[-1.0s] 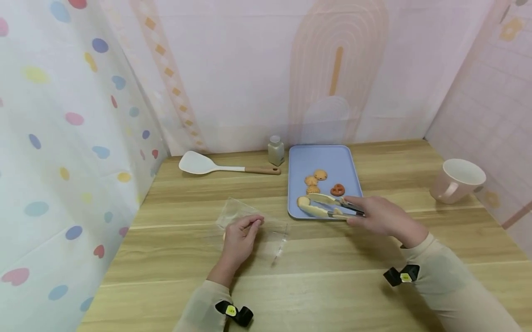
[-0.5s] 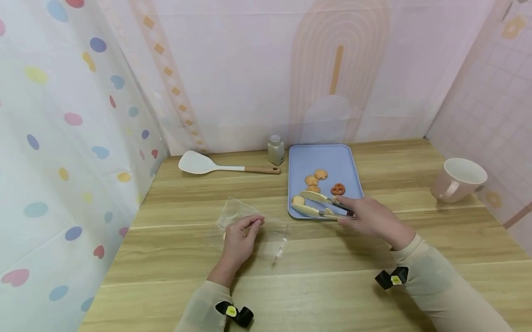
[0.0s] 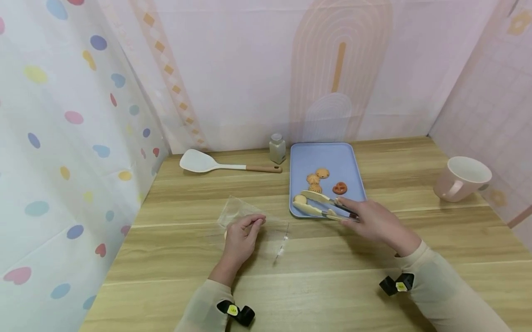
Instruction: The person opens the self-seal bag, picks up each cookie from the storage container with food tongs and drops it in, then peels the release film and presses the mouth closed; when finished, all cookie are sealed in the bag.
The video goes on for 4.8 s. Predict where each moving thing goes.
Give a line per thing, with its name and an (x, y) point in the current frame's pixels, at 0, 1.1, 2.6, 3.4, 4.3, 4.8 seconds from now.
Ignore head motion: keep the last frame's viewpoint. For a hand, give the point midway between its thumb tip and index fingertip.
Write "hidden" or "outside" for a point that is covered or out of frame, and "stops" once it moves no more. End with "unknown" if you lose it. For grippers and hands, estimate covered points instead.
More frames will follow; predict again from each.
cream-tipped metal food tongs: (328, 207) (311, 245) (294, 242) (287, 236) stops
pale round cookie: (300, 199) (274, 238) hidden hidden (242, 224) hidden
left hand: (252, 218) (248, 214) (251, 215) (259, 220) (261, 221) (263, 220)
right hand: (327, 209) (313, 247) (294, 242) (284, 237) stops

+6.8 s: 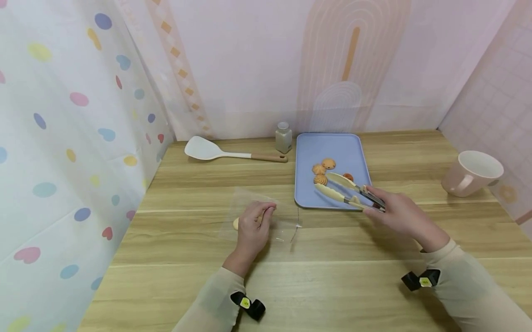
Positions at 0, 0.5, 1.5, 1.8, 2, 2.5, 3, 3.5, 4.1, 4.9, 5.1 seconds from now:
cream-tipped metal food tongs: (349, 194) (347, 192) (356, 200) (355, 213) (352, 223) (332, 236) (311, 234) (325, 229) (298, 228) stops
golden swirl cookie: (321, 180) (321, 180) (324, 183) (317, 196) (312, 206) (292, 222) (276, 222) (286, 217) hidden hidden hidden
right hand: (351, 196) (348, 195) (358, 205) (357, 218) (354, 227) (335, 237) (313, 233) (325, 232) (297, 229) (295, 227) (299, 230)

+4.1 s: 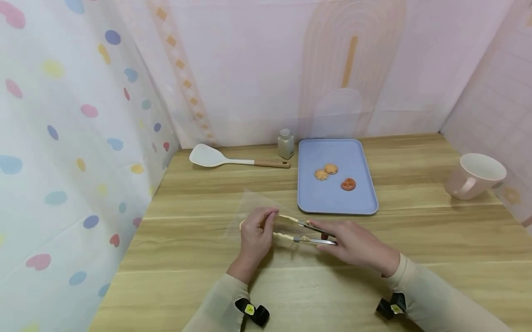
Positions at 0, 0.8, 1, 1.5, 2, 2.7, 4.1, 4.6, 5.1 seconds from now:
cream-tipped metal food tongs: (301, 232) (300, 232) (303, 234) (292, 227) (291, 229) (337, 238) (344, 179) (345, 184) (347, 190)
right hand: (300, 233) (298, 231) (302, 234) (291, 228) (290, 230) (339, 239) (345, 182) (345, 187) (347, 191)

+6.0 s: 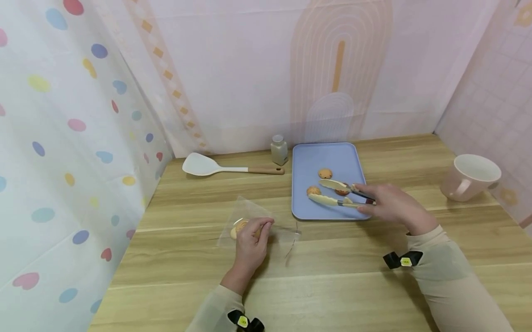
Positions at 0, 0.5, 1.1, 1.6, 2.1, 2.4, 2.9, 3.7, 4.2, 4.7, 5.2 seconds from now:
cream-tipped metal food tongs: (343, 196) (339, 195) (340, 194) (348, 199) (347, 220) (343, 230) (328, 244) (325, 239) (315, 238) (317, 244) (304, 237)
golden flower-shaped cookie: (313, 191) (314, 189) (315, 187) (318, 192) (307, 210) (301, 222) (289, 239) (288, 234) (283, 235) (282, 241) (272, 237)
right hand: (342, 195) (339, 195) (340, 195) (349, 202) (351, 222) (346, 233) (330, 244) (326, 240) (316, 240) (317, 244) (303, 237)

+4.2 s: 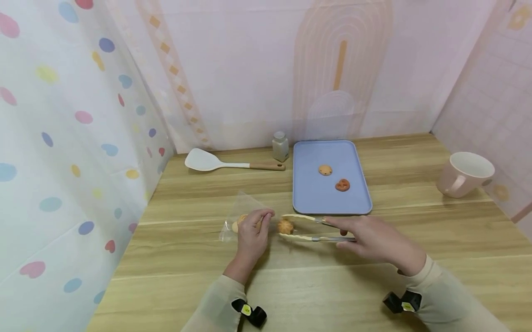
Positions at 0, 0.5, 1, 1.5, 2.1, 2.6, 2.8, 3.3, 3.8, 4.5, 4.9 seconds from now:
cream-tipped metal food tongs: (317, 231) (318, 236) (306, 230) (298, 229) (300, 232) (294, 232) (300, 234) (325, 232) (345, 210) (356, 192) (360, 194)
golden flower-shaped cookie: (285, 227) (284, 233) (275, 229) (271, 228) hidden hidden hidden hidden hidden hidden hidden
right hand: (317, 232) (319, 236) (305, 230) (298, 229) (300, 232) (294, 233) (301, 234) (327, 232) (347, 213) (358, 196) (360, 197)

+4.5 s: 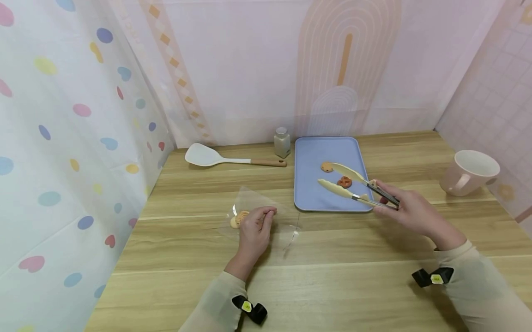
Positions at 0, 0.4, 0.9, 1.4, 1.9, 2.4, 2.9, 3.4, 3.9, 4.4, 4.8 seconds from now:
cream-tipped metal food tongs: (359, 190) (362, 192) (360, 191) (354, 180) (346, 176) (340, 184) (336, 184) (338, 187) (338, 189) (344, 201) (341, 228)
golden scalloped cookie: (327, 167) (327, 167) (327, 167) (327, 167) (326, 166) (316, 175) (314, 175) (315, 178) (315, 178) (312, 185) (302, 213)
right hand: (360, 194) (362, 195) (359, 194) (353, 181) (344, 177) (339, 186) (333, 186) (336, 190) (337, 193) (344, 206) (343, 232)

